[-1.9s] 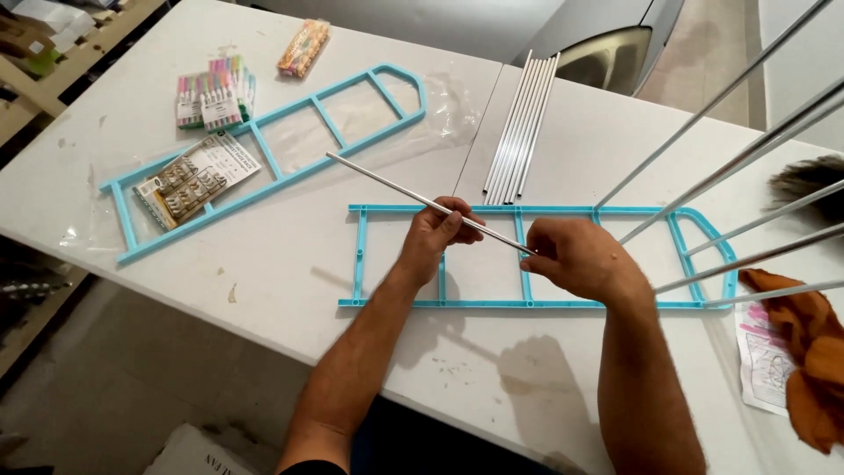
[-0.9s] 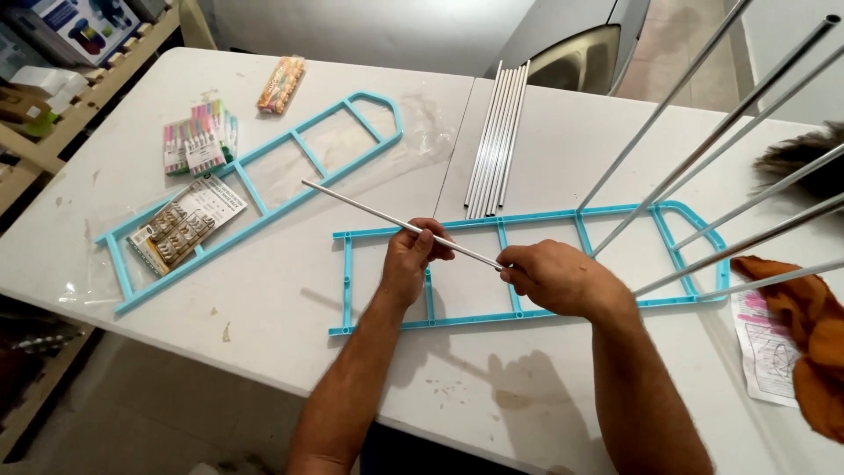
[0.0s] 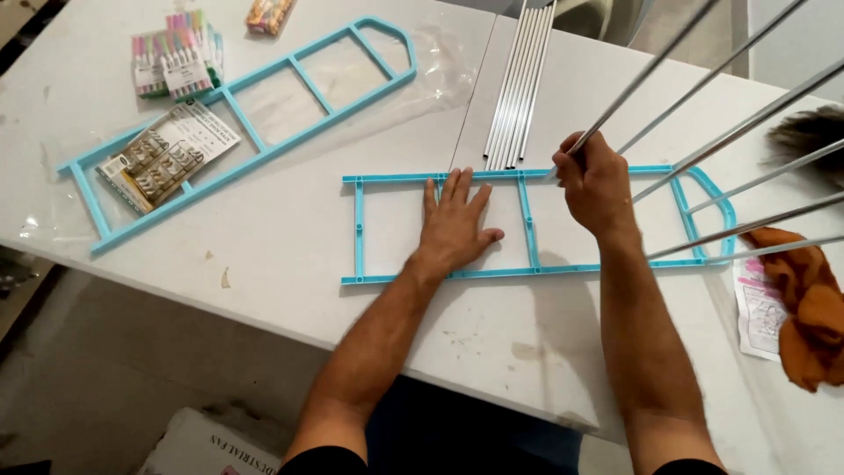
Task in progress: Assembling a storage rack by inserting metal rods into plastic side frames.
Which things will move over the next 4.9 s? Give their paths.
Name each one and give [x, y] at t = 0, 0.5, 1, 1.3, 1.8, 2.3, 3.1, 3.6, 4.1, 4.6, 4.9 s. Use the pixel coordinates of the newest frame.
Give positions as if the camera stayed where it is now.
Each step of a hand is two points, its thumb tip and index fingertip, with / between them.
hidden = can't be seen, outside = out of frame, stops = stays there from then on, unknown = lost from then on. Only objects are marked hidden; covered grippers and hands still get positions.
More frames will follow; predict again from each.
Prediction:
silver metal rod: [633, 86] [610, 80] [607, 82] [571, 89] [589, 69] [593, 60] [609, 47] [629, 46] [580, 109] stops
right hand: [554, 154]/[559, 154] [535, 149]/[532, 149] [530, 150]/[532, 149] [524, 149]/[527, 147] [556, 108]/[533, 132] [531, 115]/[536, 155] [549, 95]/[542, 133] [530, 139]/[561, 146] [526, 190]/[547, 163] [518, 224]/[523, 214] [519, 225]/[522, 216]

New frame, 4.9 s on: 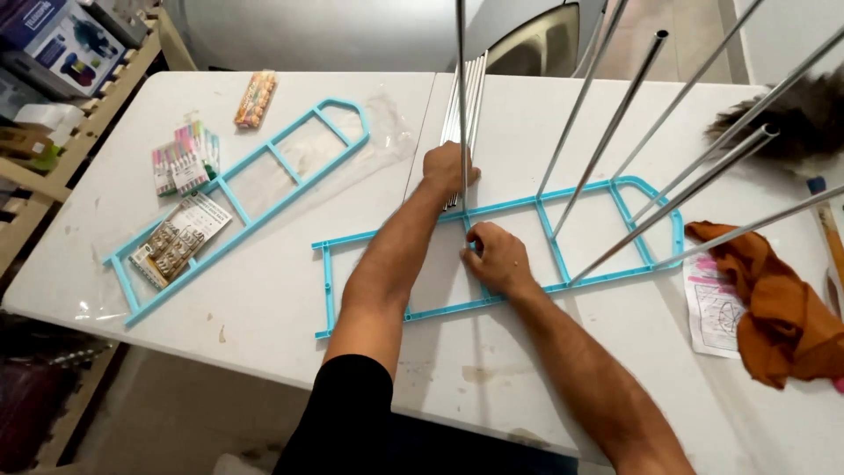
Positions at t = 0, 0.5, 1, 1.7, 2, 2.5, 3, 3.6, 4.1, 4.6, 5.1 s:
silver metal rod: hidden [454, 109] [456, 194] [501, 170] [502, 169] [499, 166] [505, 169] [506, 152] [508, 148] [472, 166] [501, 153]
left hand: [476, 170]/[461, 171] [451, 160]/[450, 171] [442, 260]/[445, 259] [472, 245]/[476, 250] [474, 244]/[477, 251] [473, 242]/[475, 252] [477, 242]/[476, 250] [475, 244]/[470, 252] [483, 246]/[476, 247] [469, 241]/[465, 248] [474, 240]/[469, 245]
right hand: [467, 251]/[469, 242] [464, 252]/[470, 242] [466, 247]/[466, 219] [480, 217]/[484, 216] [482, 217]/[484, 216] [478, 222]/[481, 217] [474, 224]/[477, 219] [494, 197]/[493, 225] [499, 198]/[495, 223] [438, 214]/[470, 231] [448, 230]/[494, 222]

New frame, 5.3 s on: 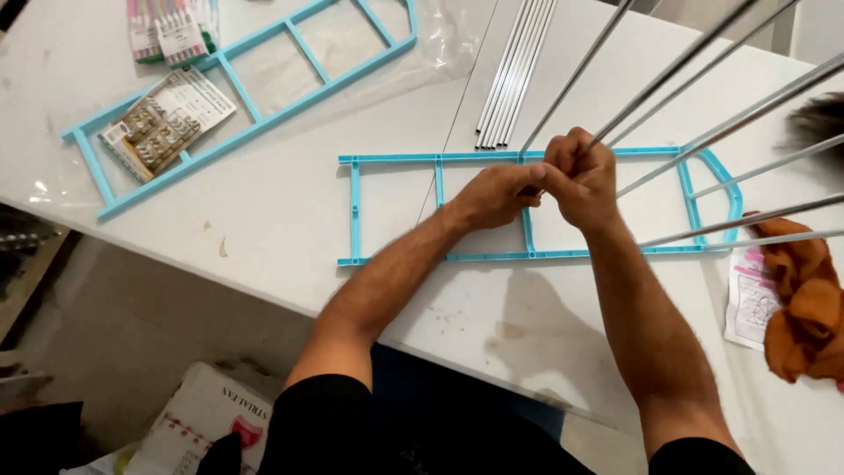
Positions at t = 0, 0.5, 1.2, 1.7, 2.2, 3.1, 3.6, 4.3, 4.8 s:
silver metal rod: [642, 98] [642, 123] stops
silver metal rod: hidden hidden [519, 38] [496, 28] [670, 257] [678, 292] outside [749, 390] [420, 352]
rust-orange cloth: [799, 297] [799, 297] [799, 297] [799, 297] [799, 297] outside [687, 391] [577, 353] [530, 366]
left hand: [536, 194]/[538, 200] [511, 145]/[508, 142] [506, 133]/[497, 139] [450, 135]/[458, 153] [470, 289]/[467, 284] [514, 319]/[520, 317] [599, 375]/[616, 370] [538, 375]/[537, 371] [475, 403]/[489, 393]
right hand: [529, 169]/[565, 170] [517, 216]/[533, 208] [519, 214]/[531, 206] [520, 211]/[539, 220] [555, 272]/[560, 238] outside [732, 445]/[721, 436] [623, 373]/[644, 365] [522, 370]/[536, 369]

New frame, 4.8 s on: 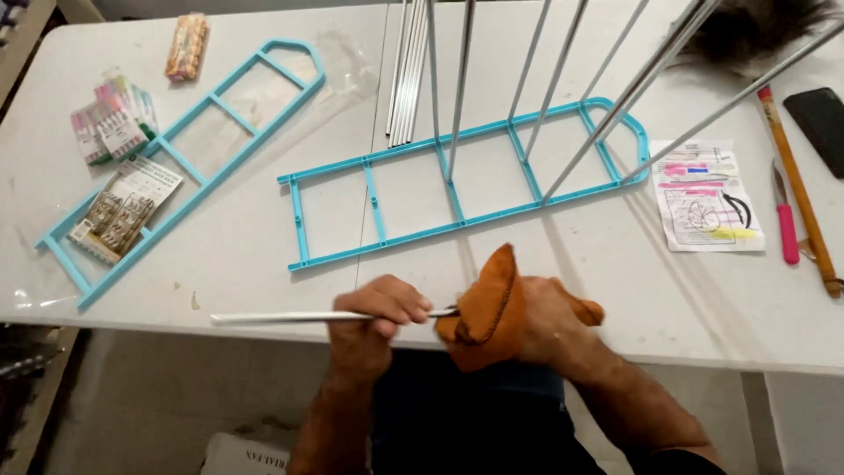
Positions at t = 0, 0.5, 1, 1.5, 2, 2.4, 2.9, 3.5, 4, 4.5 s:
silver metal rod: [363, 315] [275, 288] [588, 131] [536, 114] [542, 100] [532, 91] [536, 96] [531, 104] [534, 120] [535, 115]
rust-orange cloth: [491, 314] [710, 265] [725, 267] stops
left hand: [390, 327]/[408, 320] [264, 299]/[275, 279] [452, 212]/[456, 188] [463, 217]/[471, 211] [464, 215]/[470, 213] [466, 214]/[469, 213] [471, 217]/[463, 218] [475, 216]/[467, 214] stops
right hand: [476, 316]/[492, 313] [704, 270]/[732, 254] [474, 203]/[474, 203] [461, 190]/[464, 196] [517, 143]/[499, 173] [501, 143]/[492, 181] [506, 157]/[487, 185] [495, 140]/[493, 187] [510, 166]/[486, 193] [502, 145]/[491, 186]

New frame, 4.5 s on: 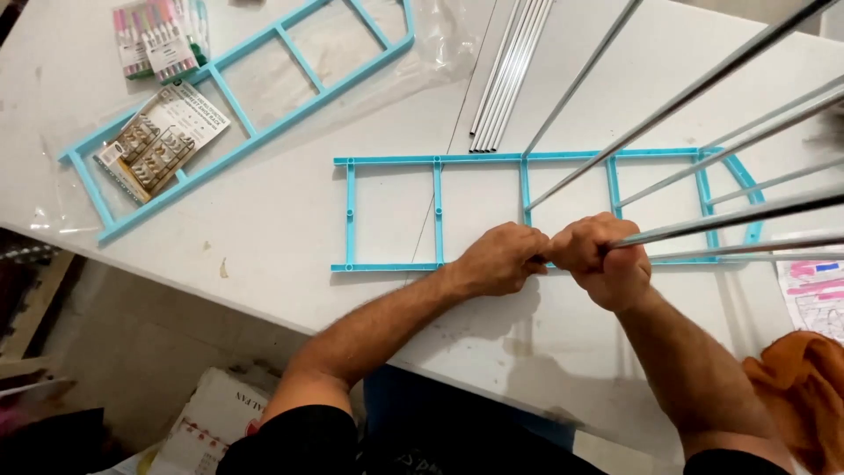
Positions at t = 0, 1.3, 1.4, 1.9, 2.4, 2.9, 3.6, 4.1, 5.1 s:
silver metal rod: [699, 226] [720, 217] stops
silver metal rod: hidden [525, 42] [528, 43] [485, 78] [557, 78] [551, 70] [573, 65] [535, 57] [572, 42]
left hand: [548, 268]/[540, 263] [509, 132]/[498, 139] [508, 122]/[496, 132] [458, 187]/[462, 181] [455, 176]/[461, 158] [457, 181]/[466, 166] [458, 184]/[465, 173] [457, 183]/[462, 173] [462, 184]/[469, 166]
right hand: [642, 245]/[597, 270] [563, 260]/[574, 259] [566, 261]/[576, 258] [545, 338]/[562, 322] [509, 105]/[493, 124] [490, 114]/[489, 138] [533, 116]/[501, 141] [528, 86]/[491, 125] [525, 88]/[503, 131]

